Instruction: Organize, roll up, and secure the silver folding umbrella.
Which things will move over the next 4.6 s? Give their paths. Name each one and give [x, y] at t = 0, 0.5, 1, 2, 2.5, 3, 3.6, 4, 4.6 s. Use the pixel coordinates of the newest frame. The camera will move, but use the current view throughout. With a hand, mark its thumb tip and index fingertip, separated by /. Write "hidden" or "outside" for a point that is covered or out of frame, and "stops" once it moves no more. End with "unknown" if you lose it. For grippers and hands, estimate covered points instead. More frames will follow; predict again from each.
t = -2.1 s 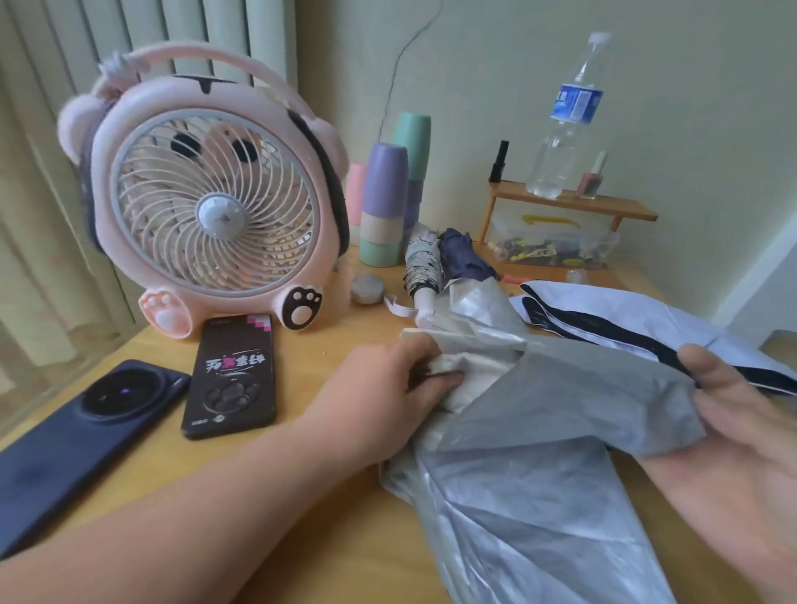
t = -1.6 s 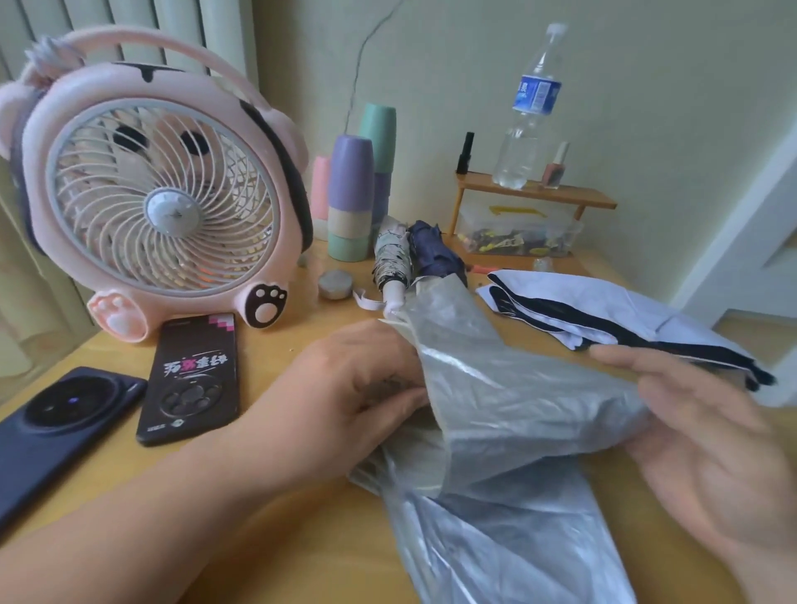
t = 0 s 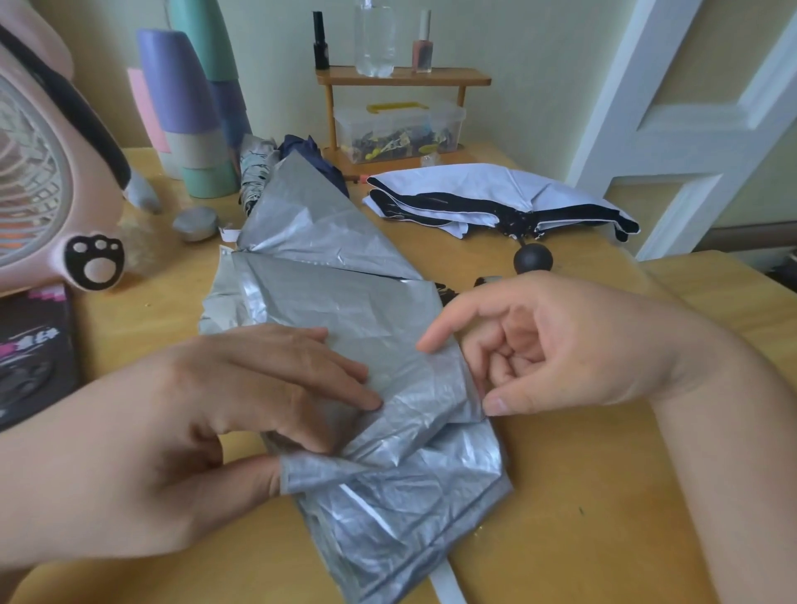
silver folding umbrella: [342, 318] [345, 317] [347, 319] [349, 318] [300, 315] [322, 326] [350, 337] [311, 334] [341, 328]
right hand: [481, 412]/[417, 350] [472, 405]/[407, 354] [477, 421]/[423, 376] [454, 446]/[448, 445] [275, 262]/[282, 189] [355, 379]/[359, 302] [334, 460]/[352, 315] [299, 592]/[339, 361] [484, 407]/[469, 393]

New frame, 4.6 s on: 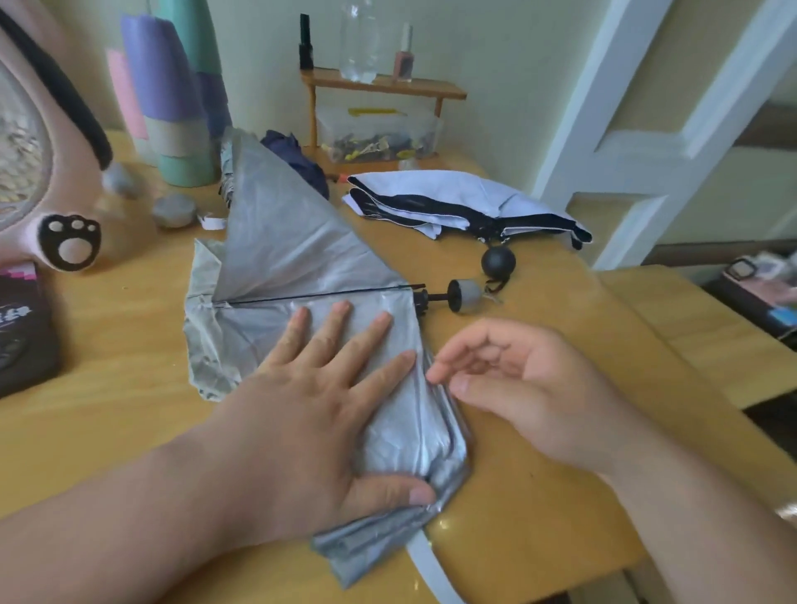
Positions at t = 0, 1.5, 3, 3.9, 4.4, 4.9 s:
silver folding umbrella: [324, 311] [311, 317] [313, 309] [318, 307] [301, 322] [312, 330]
left hand: [428, 486]/[399, 361] [439, 512]/[452, 373] [397, 381]/[370, 333] [408, 461]/[404, 415] [389, 438]/[415, 425] [251, 365]/[218, 348]
right hand: [452, 384]/[440, 371] [387, 420]/[386, 418] [347, 232]/[352, 240] [342, 179]/[307, 170] [288, 241]/[267, 224] [329, 418]/[313, 384]

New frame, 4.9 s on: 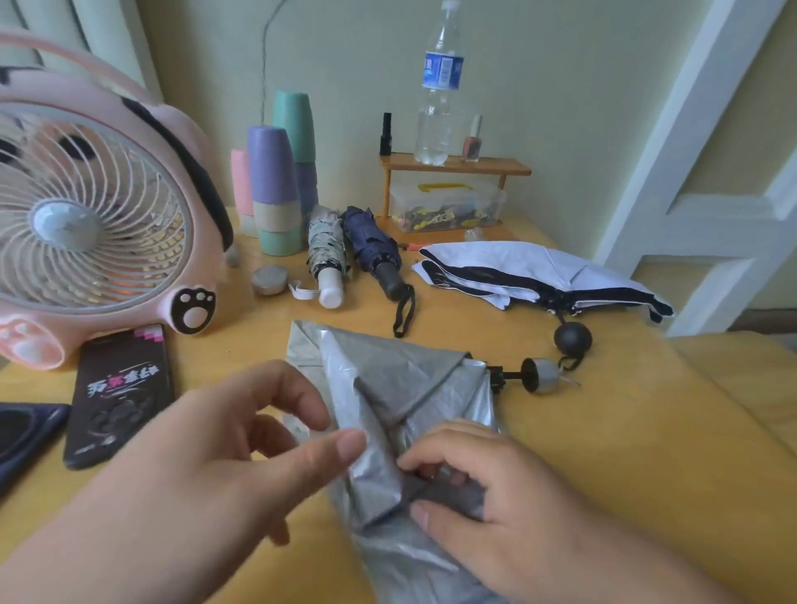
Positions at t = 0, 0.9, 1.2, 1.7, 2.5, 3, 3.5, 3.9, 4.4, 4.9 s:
silver folding umbrella: [398, 411] [417, 447] [429, 447] [431, 445] [428, 454] [455, 458] [451, 472] [456, 478] [460, 481] [460, 483]
left hand: [395, 485]/[335, 440] [392, 379]/[367, 393] [365, 328]/[396, 342] [389, 371]/[417, 379] [408, 399]/[372, 327] [433, 406]/[348, 317] [471, 600]/[416, 458] outside/[404, 474] outside/[384, 473] outside/[383, 479]
right hand: [413, 505]/[398, 468] [442, 446]/[428, 407] [455, 440]/[464, 411] [491, 395]/[473, 387] [425, 417]/[454, 283] [544, 371]/[537, 285] [521, 458]/[500, 363] [506, 449]/[488, 367] [528, 469]/[513, 369] [547, 461]/[531, 376]

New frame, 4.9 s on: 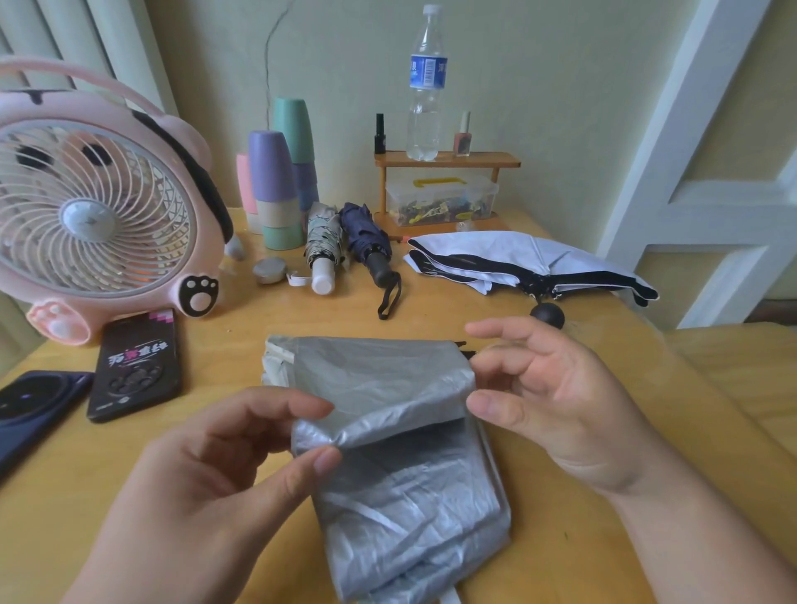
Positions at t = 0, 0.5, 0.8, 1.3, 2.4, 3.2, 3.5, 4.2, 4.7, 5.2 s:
silver folding umbrella: [386, 413] [384, 418] [381, 423] [389, 428] [368, 371] [371, 324] [372, 377] [385, 380] [390, 368] [375, 302]
left hand: [342, 489]/[326, 412] [349, 390]/[329, 349] [434, 394]/[411, 330] [436, 418]/[408, 363] [392, 352]/[344, 332] [294, 363]/[311, 346] [318, 432]/[329, 405] [354, 434]/[367, 399] [362, 437]/[365, 406] [367, 299]/[315, 267]
right hand: [466, 401]/[462, 333] [450, 476]/[438, 450] [457, 478]/[450, 483] [502, 404]/[496, 391] [409, 297]/[431, 276] [444, 366]/[428, 343] [433, 411]/[409, 385] [427, 292]/[421, 281] [468, 420]/[443, 355] [463, 299]/[474, 279]

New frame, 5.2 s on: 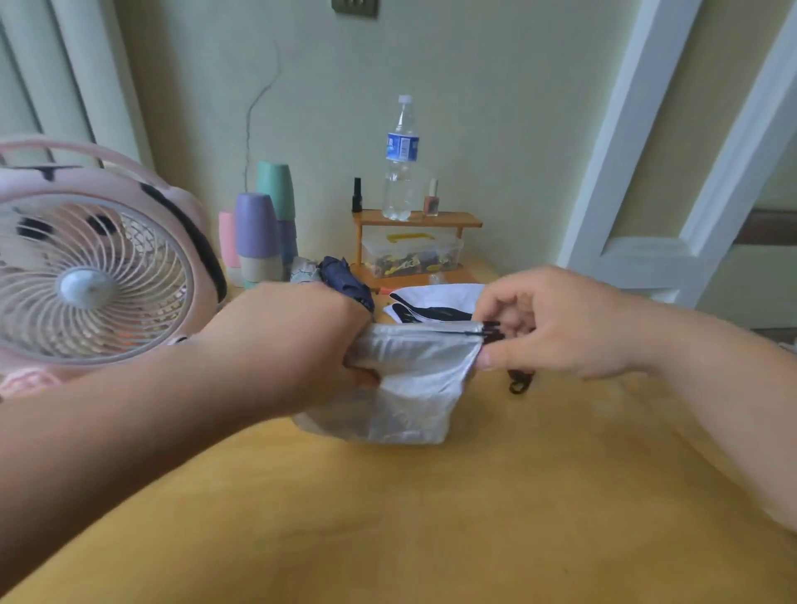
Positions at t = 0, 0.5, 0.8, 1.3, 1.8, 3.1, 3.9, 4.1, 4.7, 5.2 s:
silver folding umbrella: [392, 367] [384, 385] [417, 373] [419, 376] [417, 371] [385, 445] [386, 420] [364, 389] [358, 396] [355, 394]
left hand: [383, 364]/[338, 338] [391, 381]/[393, 356] [426, 373]/[390, 351] [427, 396]/[385, 341] [409, 380]/[371, 351] [368, 516]/[339, 488] [352, 433]/[355, 432] [330, 412]/[338, 405] [338, 409]/[334, 398] [346, 410]/[342, 367]
right hand: [469, 363]/[476, 345] [390, 357]/[424, 324] [439, 395]/[431, 365] [423, 391]/[447, 372] [408, 412]/[453, 388] [417, 509]/[464, 466] [406, 474]/[402, 397] [419, 340]/[440, 327] [368, 385]/[382, 392] [354, 395]/[352, 429]

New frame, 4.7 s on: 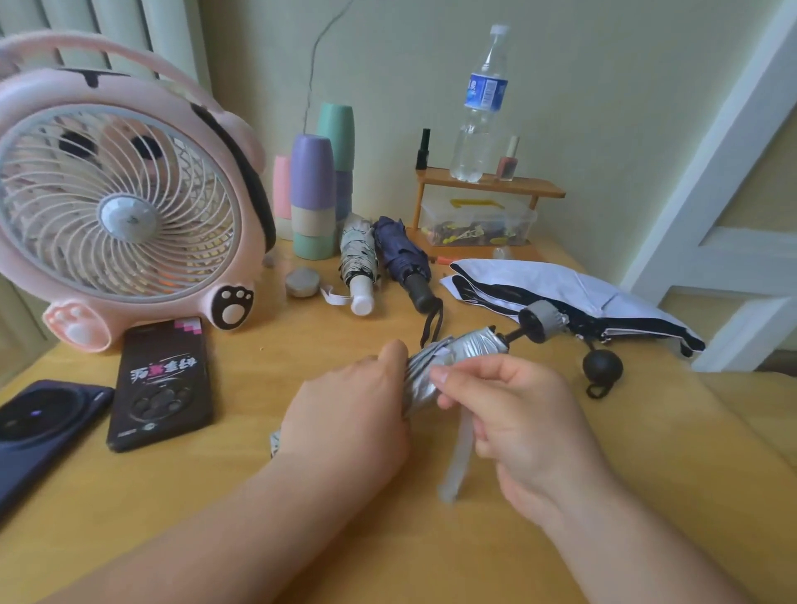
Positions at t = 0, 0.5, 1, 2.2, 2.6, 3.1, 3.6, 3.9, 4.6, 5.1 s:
silver folding umbrella: [417, 380] [415, 378] [409, 379] [400, 421] [429, 428] [419, 459] [439, 445] [412, 441] [430, 433] [434, 436]
left hand: [390, 391]/[389, 378] [400, 393]/[401, 344] [420, 395]/[391, 378] [433, 416]/[464, 427] [475, 463]/[425, 337] [445, 509]/[448, 389] [447, 447]/[437, 427] [445, 440]/[446, 426] [422, 415]/[422, 403] [443, 449]/[426, 449]
right hand: [432, 369]/[447, 380] [416, 380]/[410, 421] [423, 397]/[422, 437] [451, 391]/[459, 424] [435, 382]/[443, 418] [433, 406]/[446, 445] [436, 411]/[464, 460] [445, 405]/[446, 443] [441, 406]/[453, 441] [454, 435]/[455, 463]

